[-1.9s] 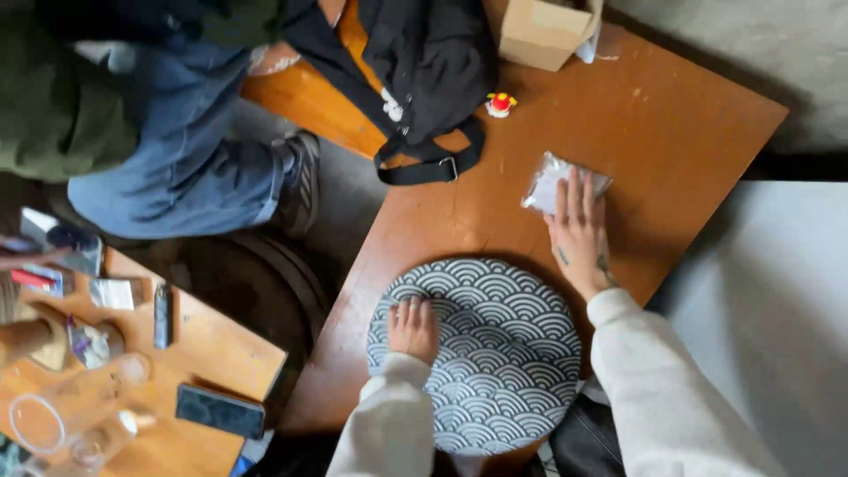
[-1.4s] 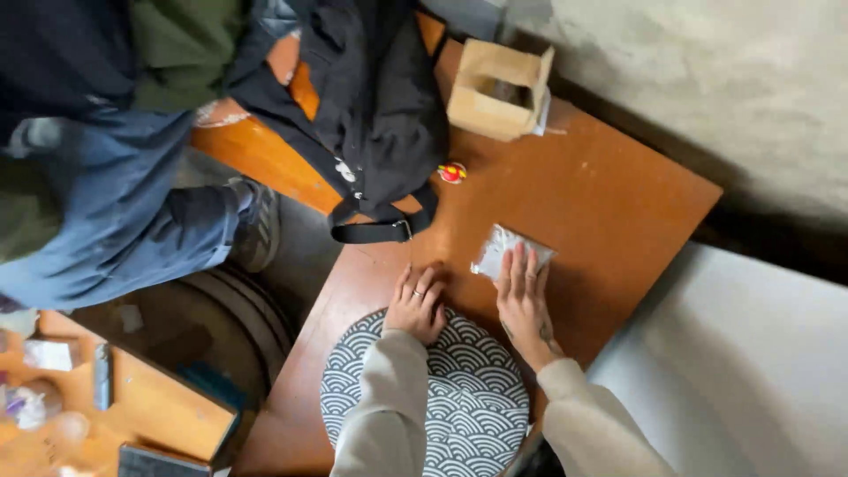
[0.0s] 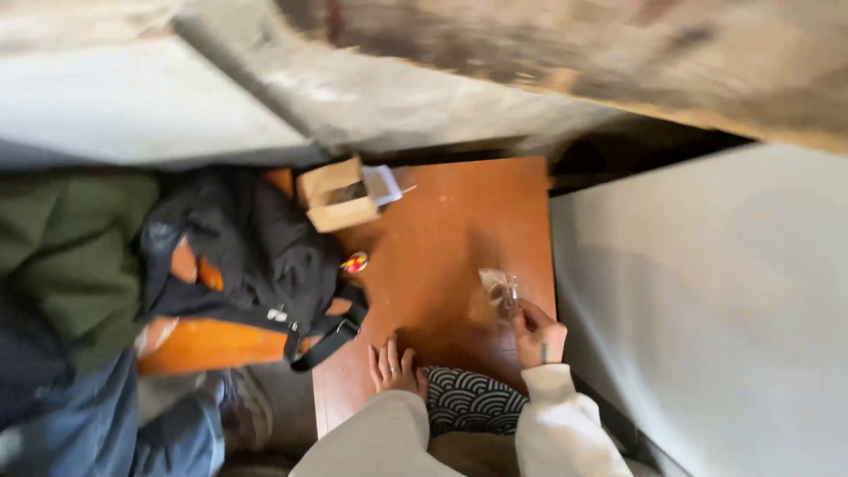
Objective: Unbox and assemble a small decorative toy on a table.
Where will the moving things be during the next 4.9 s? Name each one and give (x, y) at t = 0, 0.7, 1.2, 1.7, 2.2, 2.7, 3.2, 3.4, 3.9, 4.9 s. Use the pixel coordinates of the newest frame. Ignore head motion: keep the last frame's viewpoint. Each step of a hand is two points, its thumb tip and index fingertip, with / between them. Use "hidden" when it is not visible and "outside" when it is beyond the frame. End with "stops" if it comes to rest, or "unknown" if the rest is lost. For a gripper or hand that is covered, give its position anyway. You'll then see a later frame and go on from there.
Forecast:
clear plastic bag: (500, 291) (506, 411) (516, 473) outside (507, 440) (486, 441) (488, 355) (497, 385) outside (500, 378)
left hand: (422, 371)/(413, 351) (516, 425)/(521, 373) outside outside outside/(469, 476) (469, 410)/(508, 413) (461, 340)/(510, 343) (498, 385)/(518, 387) outside (480, 367)/(499, 358)
right hand: (515, 308)/(516, 301) (536, 431)/(532, 423) (541, 463)/(535, 452) (523, 435)/(501, 464) (558, 383)/(536, 388) (489, 433)/(494, 440) (548, 437)/(512, 421) (553, 438)/(506, 406) (553, 432)/(504, 404) (520, 438)/(520, 426)

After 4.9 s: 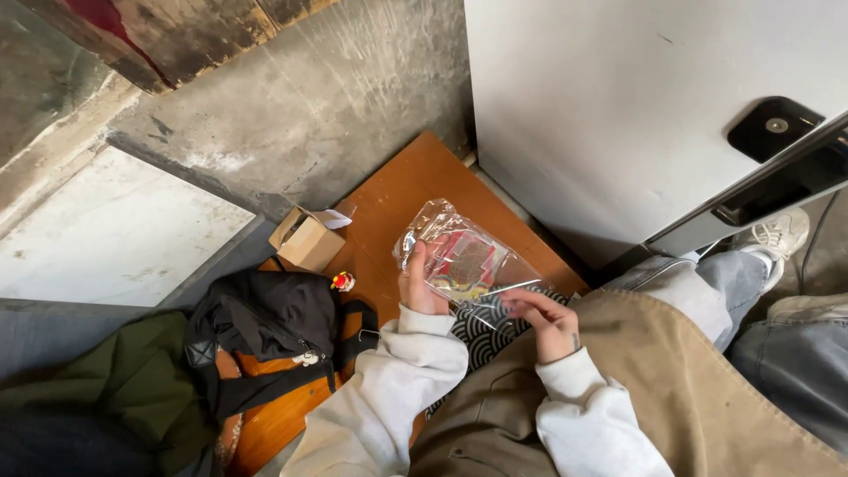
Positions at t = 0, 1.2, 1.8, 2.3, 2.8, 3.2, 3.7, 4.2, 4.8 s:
clear plastic bag: (457, 258) (475, 270) (478, 272) (483, 265) (418, 243) (418, 276) (411, 266) (396, 265) (396, 265)
gate-shaped toy panel with yellow roof and white back: hidden hidden hidden hidden (515, 288) (499, 281) (497, 263) (497, 253) (506, 261)
red toy base plate: hidden hidden hidden hidden hidden hidden (478, 259) (477, 249) (454, 263)
left hand: (420, 246)/(440, 239) (450, 251)/(468, 249) (462, 259)/(476, 258) (492, 272)/(489, 267) (389, 232)/(401, 234) (399, 254)/(400, 254) (429, 273)/(429, 253) (472, 256)/(467, 251) (439, 262)/(433, 267)
right hand: (514, 302)/(505, 291) (509, 291)/(509, 294) (493, 288)/(505, 296) (508, 283)/(513, 310) (512, 286)/(515, 298) (505, 283)/(510, 294) (504, 257)/(507, 248) (504, 250)/(508, 249) (514, 251)/(514, 248)

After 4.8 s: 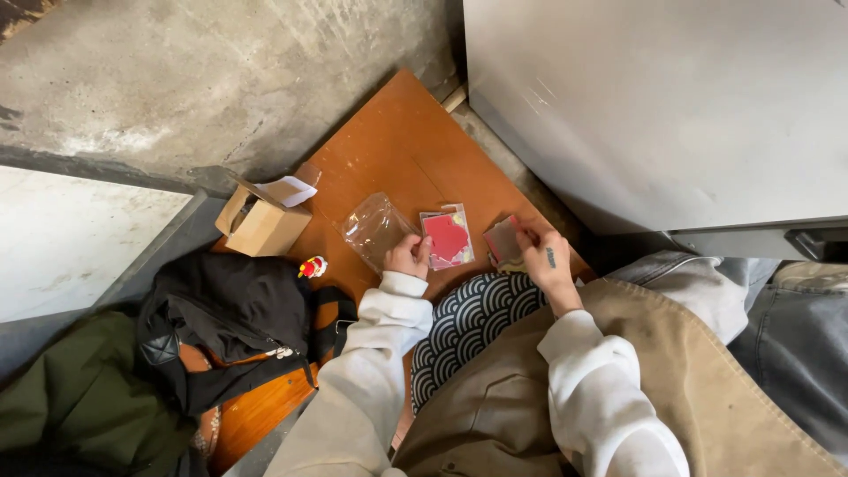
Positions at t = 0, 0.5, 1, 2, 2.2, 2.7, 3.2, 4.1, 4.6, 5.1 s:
gate-shaped toy panel with yellow roof and white back: (507, 242) (503, 241) (516, 240) (585, 321) (626, 351) (687, 410) (681, 398) (783, 400) (698, 373) (568, 365)
red toy base plate: (447, 238) (455, 245) (455, 245) (514, 287) (561, 334) (624, 412) (640, 410) (480, 303) (448, 296) (495, 330)
clear cutout frame with yellow corners: (453, 221) (466, 236) (466, 236) (505, 258) (550, 290) hidden hidden (496, 283) (454, 277) (500, 307)
plain clear cutout frame: (437, 232) (426, 231) (410, 225) (417, 236) stops
small clear protective film: hidden hidden hidden hidden hidden hidden hidden (503, 283) (470, 272) (473, 295)
left hand: (429, 237)/(422, 241) (417, 236)/(422, 248) (426, 242)/(407, 214) (508, 266)/(514, 248) (556, 309)/(570, 259) (643, 391)/(651, 376) (656, 388)/(660, 379) (475, 267)/(470, 283) (442, 278)/(435, 253) (487, 309)/(482, 275)
right hand: (518, 232)/(517, 226) (512, 244)/(516, 224) (522, 230)/(532, 220) (588, 307)/(582, 270) (627, 336)/(628, 298) (691, 383)/(676, 356) (669, 437)/(665, 347) outside/(795, 358) (743, 386)/(687, 323) (576, 340)/(549, 311)

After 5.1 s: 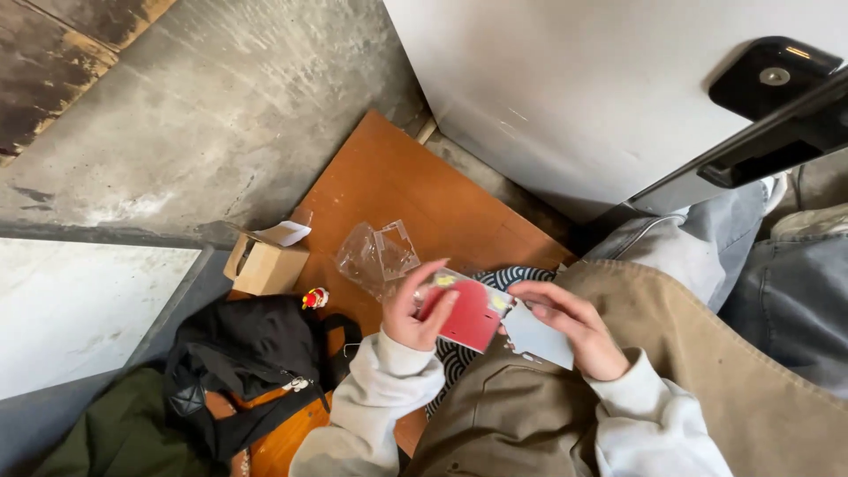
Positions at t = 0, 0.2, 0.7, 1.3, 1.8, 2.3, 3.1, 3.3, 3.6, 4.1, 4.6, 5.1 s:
gate-shaped toy panel with yellow roof and white back: (538, 334) (535, 357) (562, 348) (550, 360) (571, 367) (574, 365) (571, 358) (574, 356) (563, 361) (558, 363) (546, 318) (549, 271)
red toy base plate: (464, 313) (494, 321) (529, 308) (512, 322) (512, 329) (516, 334) (530, 334) (520, 333) (507, 328) (507, 332) (427, 286) (455, 279)
clear cutout frame with yellow corners: (470, 294) (505, 298) (537, 280) (521, 298) (523, 304) (521, 312) (519, 309) (520, 308) (515, 304) (511, 316) (497, 279) (484, 254)
small clear protective film: (455, 294) (455, 303) (455, 330) (462, 270) stops
left hand: (456, 297)/(444, 265) (485, 300)/(478, 265) (448, 276)/(457, 261) (492, 302)/(494, 299) (486, 304)/(491, 312) (494, 333)/(494, 323) (520, 327)/(509, 307) (508, 316)/(500, 308) (493, 300)/(488, 298) (494, 305)/(493, 307) (397, 269)/(396, 261) (443, 295)/(426, 250)
right hand: (539, 309)/(513, 288) (545, 297)/(522, 299) (567, 297)/(557, 304) (552, 322)/(537, 321) (557, 335)/(556, 328) (564, 330)/(559, 326) (554, 314)/(553, 313) (551, 318)/(551, 315) (541, 317)/(536, 318) (540, 328)/(535, 324) (532, 280)/(525, 283) (544, 266)/(551, 257)

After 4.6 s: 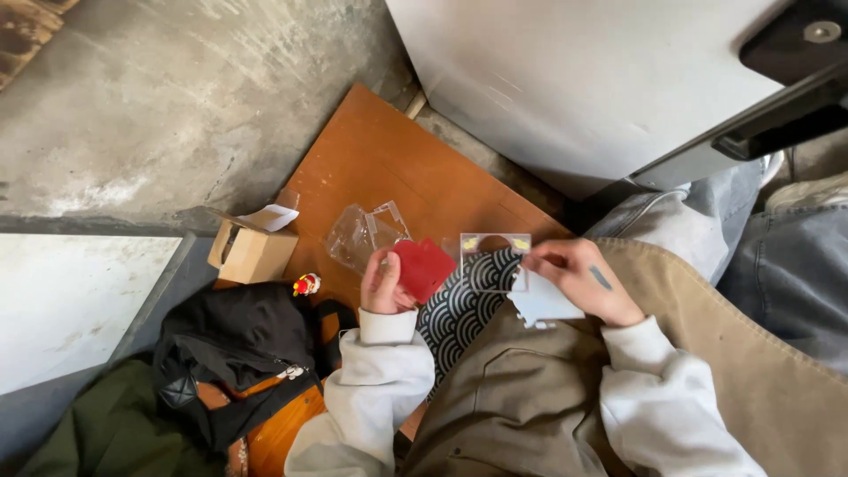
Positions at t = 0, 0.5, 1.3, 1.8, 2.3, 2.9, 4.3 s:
gate-shaped toy panel with yellow roof and white back: (545, 299) (546, 251) (565, 274) (541, 305) (572, 292) (583, 283) (546, 301)
red toy base plate: (421, 269) (451, 262) (534, 326) (512, 340) (541, 338) (550, 324) (533, 349)
clear cutout frame with yellow corners: (494, 261) (479, 234) stops
left hand: (390, 253)/(388, 244) (439, 279)/(419, 233) (515, 304)/(522, 285) (509, 285)/(508, 303) (531, 325)/(546, 289) (547, 342)/(542, 273) (526, 302)/(564, 363)
right hand: (529, 260)/(523, 263) (541, 246)/(548, 236) (569, 267)/(573, 240) (591, 290)/(573, 295) (578, 277)/(577, 266) (591, 271)/(585, 253) (565, 311)/(553, 289)

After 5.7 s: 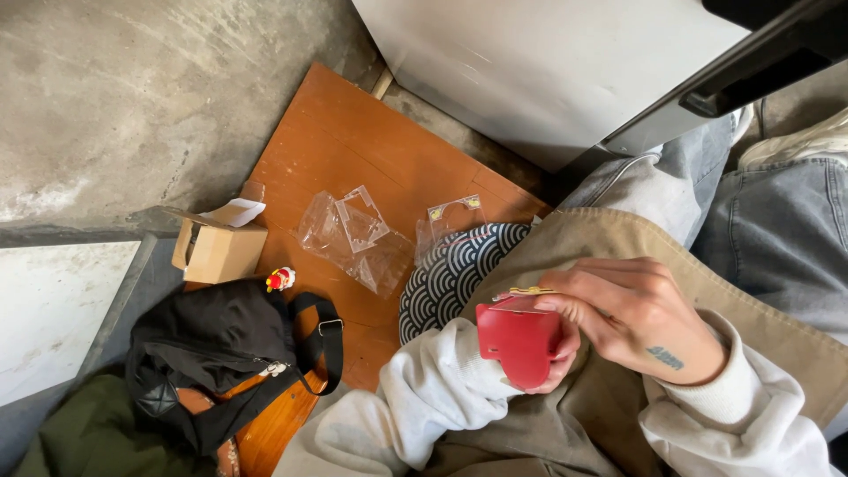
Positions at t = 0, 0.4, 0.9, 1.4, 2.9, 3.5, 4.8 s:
gate-shaped toy panel with yellow roof and white back: (523, 299) (521, 300) (523, 290) (552, 286) (583, 299) (565, 295) (575, 358)
red toy base plate: (518, 342) (517, 341) (516, 331) (518, 329) (528, 311) (526, 310) (510, 319)
left hand: (498, 297)/(555, 359) (507, 296)/(551, 357) (500, 287)/(553, 352) (510, 285)/(581, 328) (505, 292)/(562, 292) (498, 281)/(534, 327) (491, 368)/(542, 273)
right hand: (548, 311)/(535, 288) (544, 311)/(532, 287) (537, 295)/(535, 281) (561, 273)/(560, 265) (599, 309)/(619, 304) (579, 304)/(598, 299) (603, 416)/(576, 359)

